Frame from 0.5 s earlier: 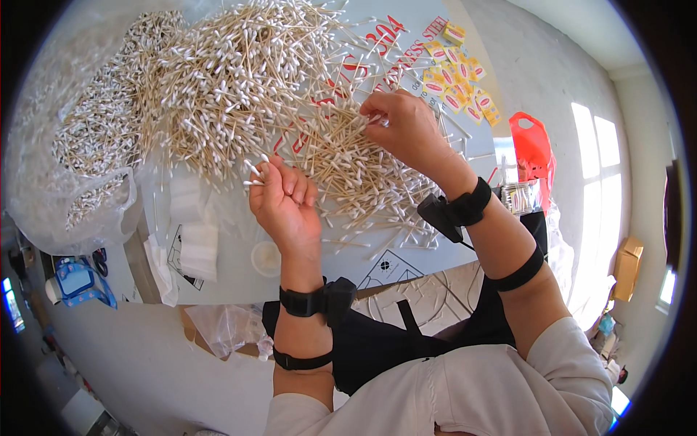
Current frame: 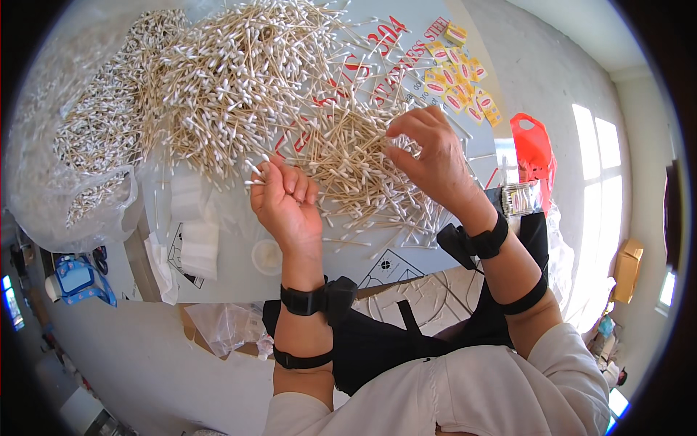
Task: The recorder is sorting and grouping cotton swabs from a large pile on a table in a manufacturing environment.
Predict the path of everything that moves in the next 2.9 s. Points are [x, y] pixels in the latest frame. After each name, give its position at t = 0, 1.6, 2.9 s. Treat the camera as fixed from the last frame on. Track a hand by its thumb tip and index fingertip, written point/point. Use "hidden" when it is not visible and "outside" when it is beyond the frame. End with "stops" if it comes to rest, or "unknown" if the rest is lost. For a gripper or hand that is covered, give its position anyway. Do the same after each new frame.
small bunch of cotton swabs: [258, 172] [297, 168] [248, 184]
left hand: [264, 161]/[280, 164] [303, 153]/[319, 162] [247, 171]/[272, 180]
right hand: [396, 150]/[398, 136] [351, 151]/[353, 150] [401, 174]/[407, 162]

